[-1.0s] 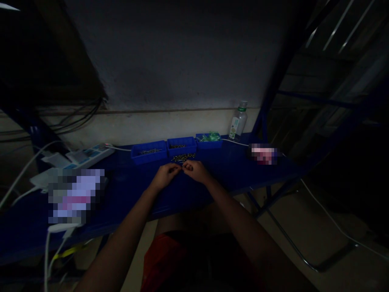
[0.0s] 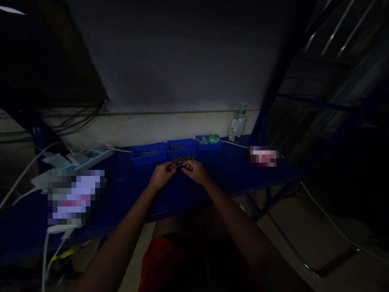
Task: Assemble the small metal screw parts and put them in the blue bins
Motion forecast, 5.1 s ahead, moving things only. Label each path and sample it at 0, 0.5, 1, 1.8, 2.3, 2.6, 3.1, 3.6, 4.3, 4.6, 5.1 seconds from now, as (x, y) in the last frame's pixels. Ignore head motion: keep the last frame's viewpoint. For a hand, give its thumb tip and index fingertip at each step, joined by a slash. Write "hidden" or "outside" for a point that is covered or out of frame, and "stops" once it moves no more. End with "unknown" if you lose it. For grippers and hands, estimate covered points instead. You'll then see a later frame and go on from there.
small metal screw: hidden hidden hidden (182, 170) (180, 170) (175, 165) (176, 165) stops
left hand: (176, 169)/(177, 169) (176, 147)/(173, 147) (176, 170)/(177, 169) (180, 172)/(180, 171) (177, 170)/(177, 172) (174, 166)/(174, 168) stops
right hand: (184, 170)/(185, 167) (188, 167)/(187, 162) (187, 167)/(186, 164) (187, 168)/(186, 168) (185, 170)/(184, 170) (181, 176)/(182, 176) (182, 173)/(182, 167) (182, 171)/(184, 166) (184, 168)/(184, 166) (184, 168)/(187, 169) (185, 171)/(193, 176)

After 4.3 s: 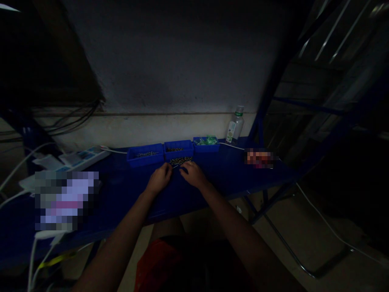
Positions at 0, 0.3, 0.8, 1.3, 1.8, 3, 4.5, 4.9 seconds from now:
right hand: (181, 170)/(181, 168) (181, 170)/(184, 170) (182, 173)/(190, 178) (184, 170)/(185, 169) (180, 177)/(188, 182) (181, 170)/(180, 170) stops

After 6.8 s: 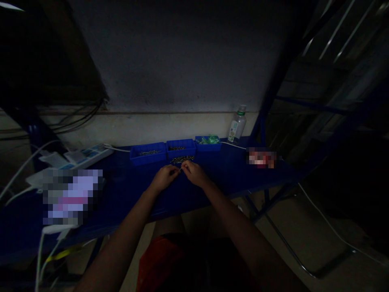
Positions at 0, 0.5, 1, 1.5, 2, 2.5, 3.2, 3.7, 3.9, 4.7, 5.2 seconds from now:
small metal screw: (181, 170) (183, 168) (181, 169) (162, 151) hidden hidden hidden hidden hidden hidden hidden
left hand: (179, 173)/(180, 172) (183, 171)/(184, 170) (180, 172)/(181, 171) (163, 153)/(161, 154) (177, 170)/(178, 168) (178, 171)/(179, 171) (178, 172)/(180, 173) (179, 171)/(179, 174) (179, 169)/(179, 172) (180, 171)/(181, 170) (179, 173)/(180, 171)
right hand: (184, 168)/(182, 168) (184, 172)/(183, 172) (185, 167)/(183, 167) (189, 165)/(188, 158) (189, 166)/(187, 163) (185, 170)/(182, 169) (181, 172)/(180, 170) (182, 172)/(181, 171) (181, 172)/(180, 168) (182, 171)/(181, 170) (181, 171)/(181, 172)

